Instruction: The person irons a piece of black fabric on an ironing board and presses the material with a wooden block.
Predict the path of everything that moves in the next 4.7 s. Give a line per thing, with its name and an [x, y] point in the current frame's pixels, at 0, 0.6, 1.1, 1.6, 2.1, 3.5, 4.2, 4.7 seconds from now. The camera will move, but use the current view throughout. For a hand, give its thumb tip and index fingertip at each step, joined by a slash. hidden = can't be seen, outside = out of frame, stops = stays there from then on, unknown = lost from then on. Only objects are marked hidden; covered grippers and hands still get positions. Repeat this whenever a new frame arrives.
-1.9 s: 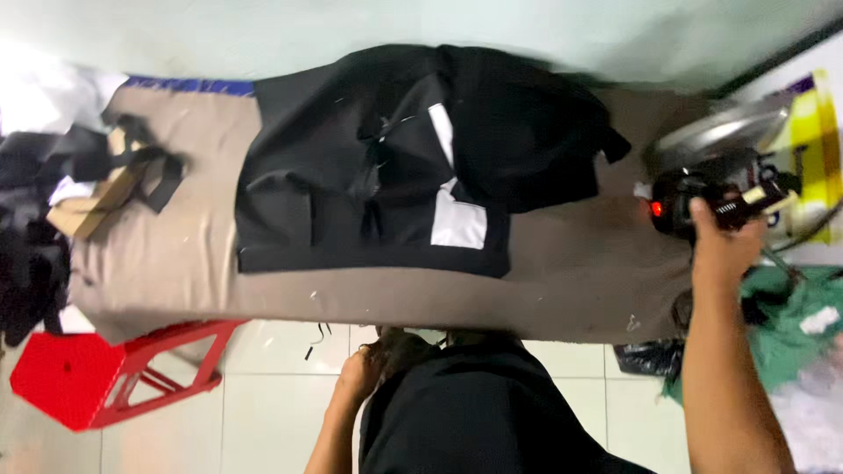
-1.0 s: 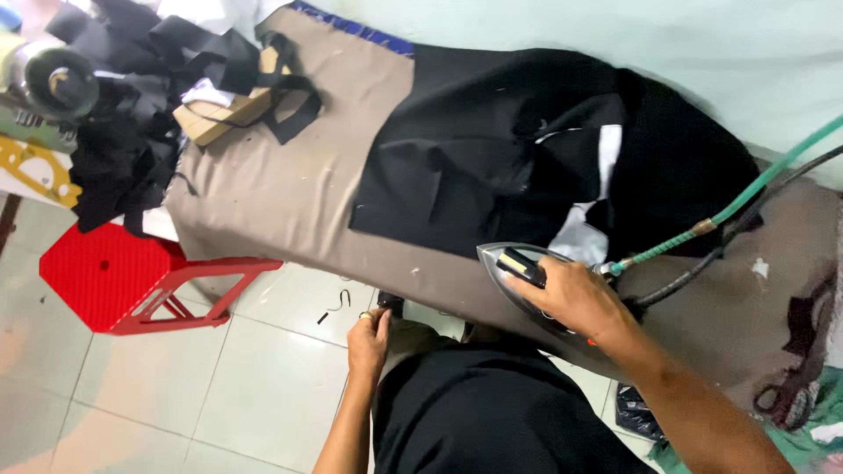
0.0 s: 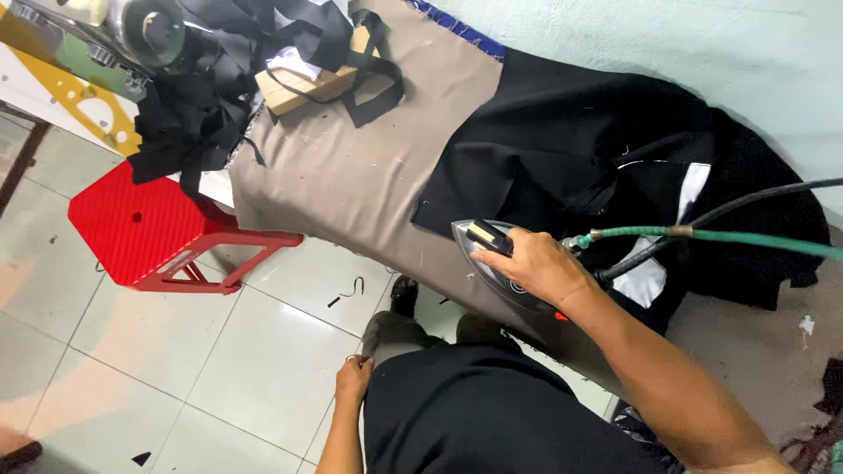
steam iron: [516, 267] [483, 251] [479, 237] [476, 233] [467, 240] [485, 260] [452, 193] [454, 173]
wooden block: [311, 79] [311, 79] [311, 79] [324, 84] [240, 120] [321, 151] stops
black garment with white patches: [616, 184] [616, 184] [616, 184] [616, 184] [616, 184] [614, 202] [612, 195] [606, 183]
left hand: [373, 358]/[370, 359] [412, 261]/[407, 243] [357, 114]/[370, 88] [306, 136]/[271, 89] [261, 130]/[150, 85] [487, 117]/[485, 93] [503, 94]/[497, 74] [473, 58]/[476, 23]
right hand: [475, 253]/[505, 250] [439, 232]/[472, 237] [437, 224]/[467, 232] [441, 223]/[471, 231] [431, 210]/[463, 224] [459, 222]/[484, 255] [456, 151]/[468, 191] [470, 122]/[480, 170]

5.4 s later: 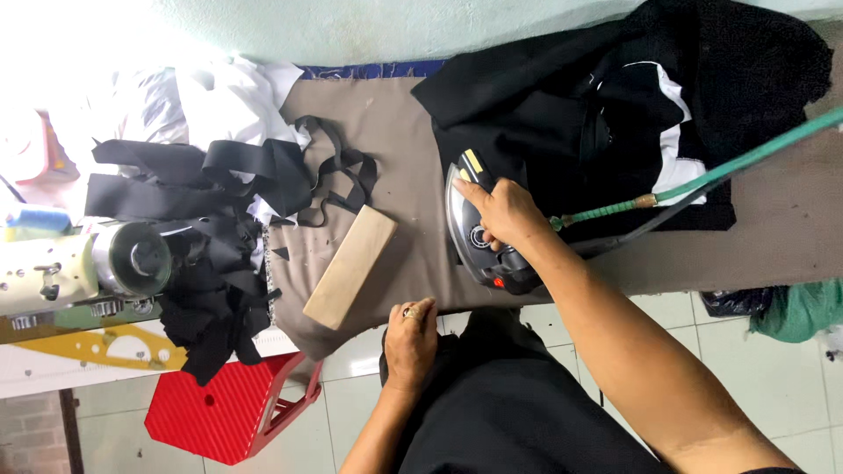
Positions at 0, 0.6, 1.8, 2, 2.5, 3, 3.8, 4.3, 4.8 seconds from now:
steam iron: [487, 226] [493, 262] [511, 264] [536, 270] [598, 272] [601, 242] [573, 243] [553, 246] [587, 250]
wooden block: [349, 267] [349, 267] [355, 259] [355, 263] [358, 265] [359, 264] [358, 265] [359, 263] [421, 251]
left hand: [434, 307]/[432, 302] [404, 290]/[404, 284] [377, 271]/[367, 243] [378, 267]/[365, 242] [386, 264]/[366, 243] [387, 262]/[367, 242] [385, 263]/[366, 242] [386, 261]/[366, 241] [441, 255]/[436, 229]
right hand: [459, 184]/[483, 213] [462, 226]/[492, 245] [479, 238]/[505, 247] [506, 251]/[535, 255] [560, 266]/[589, 261] [564, 268]/[586, 246] [536, 266]/[560, 247] [509, 270]/[537, 251] [542, 258]/[567, 253]

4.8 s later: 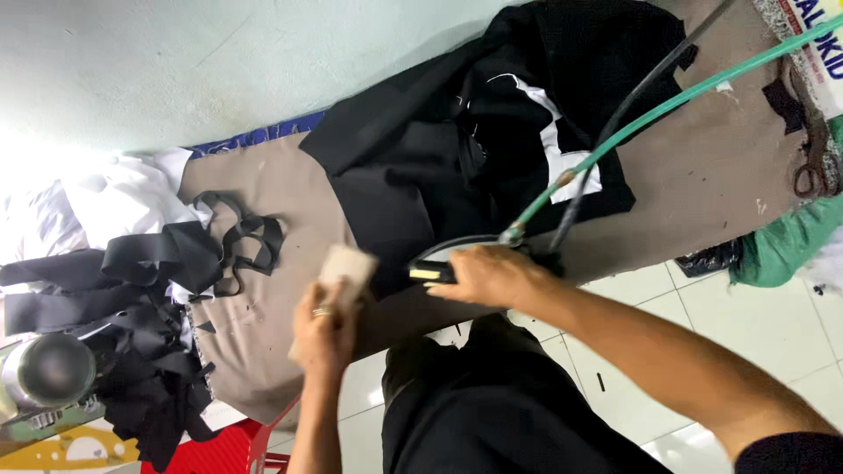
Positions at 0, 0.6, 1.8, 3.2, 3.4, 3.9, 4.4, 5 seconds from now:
steam iron: [474, 270] [536, 270] [491, 224] [481, 219] [483, 216] [489, 231] [509, 273] [510, 276]
wooden block: [333, 299] [405, 286] [413, 282] stops
left hand: [352, 299]/[337, 276] [445, 248]/[445, 241] [398, 211]/[380, 179] [445, 162]/[462, 149] [433, 177]/[445, 153] [402, 220]/[392, 193] [468, 191]/[474, 188] [486, 175]/[482, 178]
right hand: [429, 289]/[461, 275] [507, 247]/[537, 253] [469, 186]/[497, 218] [462, 169]/[491, 211] [467, 166]/[487, 205] [471, 181]/[490, 227] [496, 225]/[517, 258] [493, 237]/[524, 273]

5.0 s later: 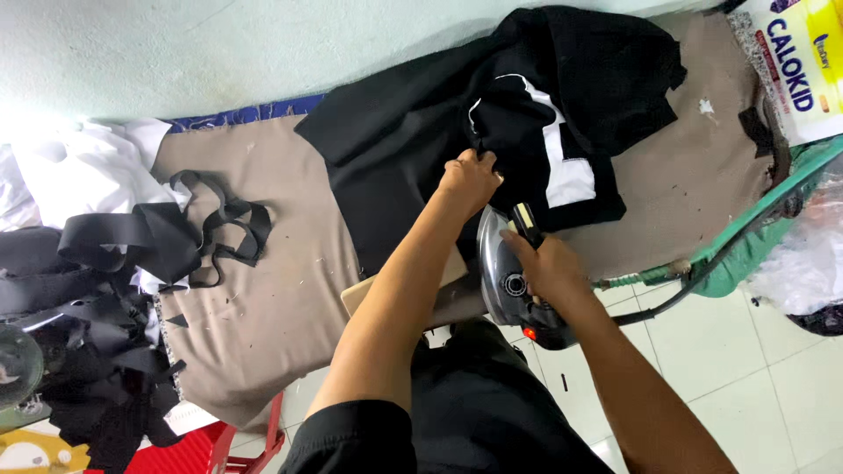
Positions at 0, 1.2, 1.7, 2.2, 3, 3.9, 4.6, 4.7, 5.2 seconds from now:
steam iron: [520, 276] [511, 243] [501, 227] [517, 264] [478, 241] [443, 234] [437, 218] [439, 217] [433, 252]
wooden block: [403, 282] [403, 282] [408, 285] [290, 286] [278, 287] stops
left hand: [490, 175]/[486, 178] [472, 171]/[493, 163] [441, 291]/[427, 258] [328, 283]/[293, 257] [407, 226]/[386, 191] [389, 228]/[366, 196] [410, 342]/[396, 324] [395, 329]/[384, 313] [336, 164]/[312, 164]
right hand: [506, 237]/[532, 274] [489, 199]/[515, 230] [483, 181]/[500, 220] [487, 227]/[516, 252] [449, 206]/[480, 231] [413, 190]/[446, 226] [398, 172]/[441, 217] [400, 171]/[442, 218] [401, 205]/[431, 242]

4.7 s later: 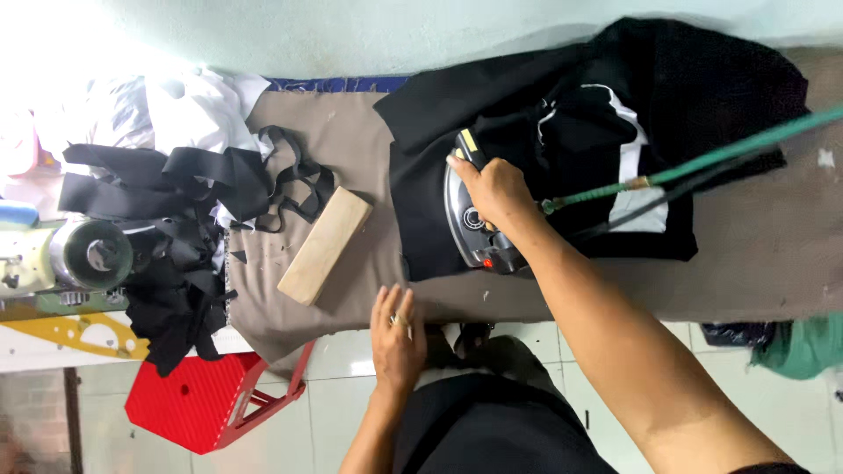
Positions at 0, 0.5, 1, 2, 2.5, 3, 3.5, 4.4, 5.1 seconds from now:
steam iron: [481, 211] [467, 243] [433, 203] [461, 270] [470, 254] [468, 226] [467, 216] [463, 280] [476, 266]
black garment with white patches: [569, 155] [561, 155] [542, 148] [544, 153] stops
left hand: [416, 308]/[409, 290] [398, 143]/[377, 139] [379, 89]/[368, 91] [436, 208]/[429, 172] [442, 202]/[433, 164] [433, 195]/[428, 161] unknown
right hand: [454, 159]/[484, 213] [446, 191]/[469, 234] [450, 140]/[446, 180] [452, 217]/[466, 261] [458, 204]/[481, 243] [456, 171]/[477, 216] [455, 164]/[476, 207] [445, 230]/[474, 249] [468, 229]/[506, 238]

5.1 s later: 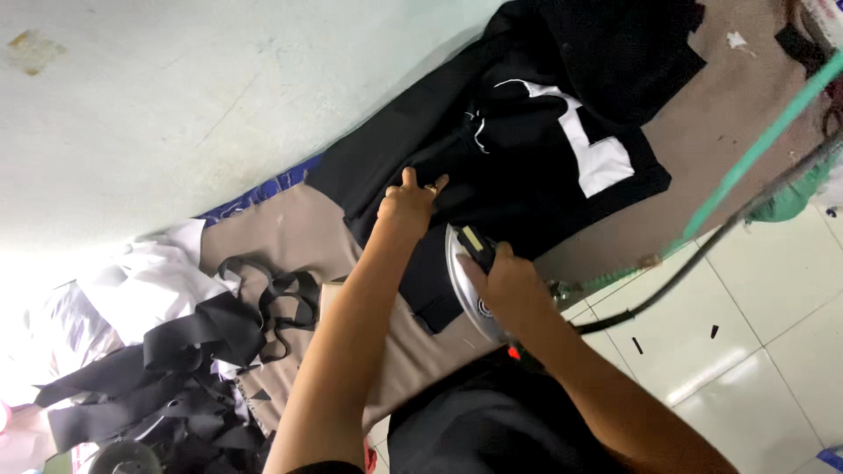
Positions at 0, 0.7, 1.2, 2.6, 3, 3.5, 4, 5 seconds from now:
steam iron: [490, 292] [470, 252] [466, 246] [561, 324] [558, 325] [502, 286] [477, 254] [476, 252]
wooden block: [329, 329] [329, 329] [342, 341] [454, 231] [422, 263] [389, 284] stops
left hand: [410, 217]/[443, 177] [377, 266]/[377, 239] [365, 331]/[328, 314] [479, 222]/[450, 189] [444, 255]/[424, 221] [410, 274]/[381, 245] stops
right hand: [467, 263]/[503, 251] [432, 217]/[470, 218] [424, 208]/[462, 216] [525, 308]/[552, 303] [525, 308]/[552, 299] [469, 260]/[502, 257] [436, 222]/[472, 223] [433, 216]/[468, 220]

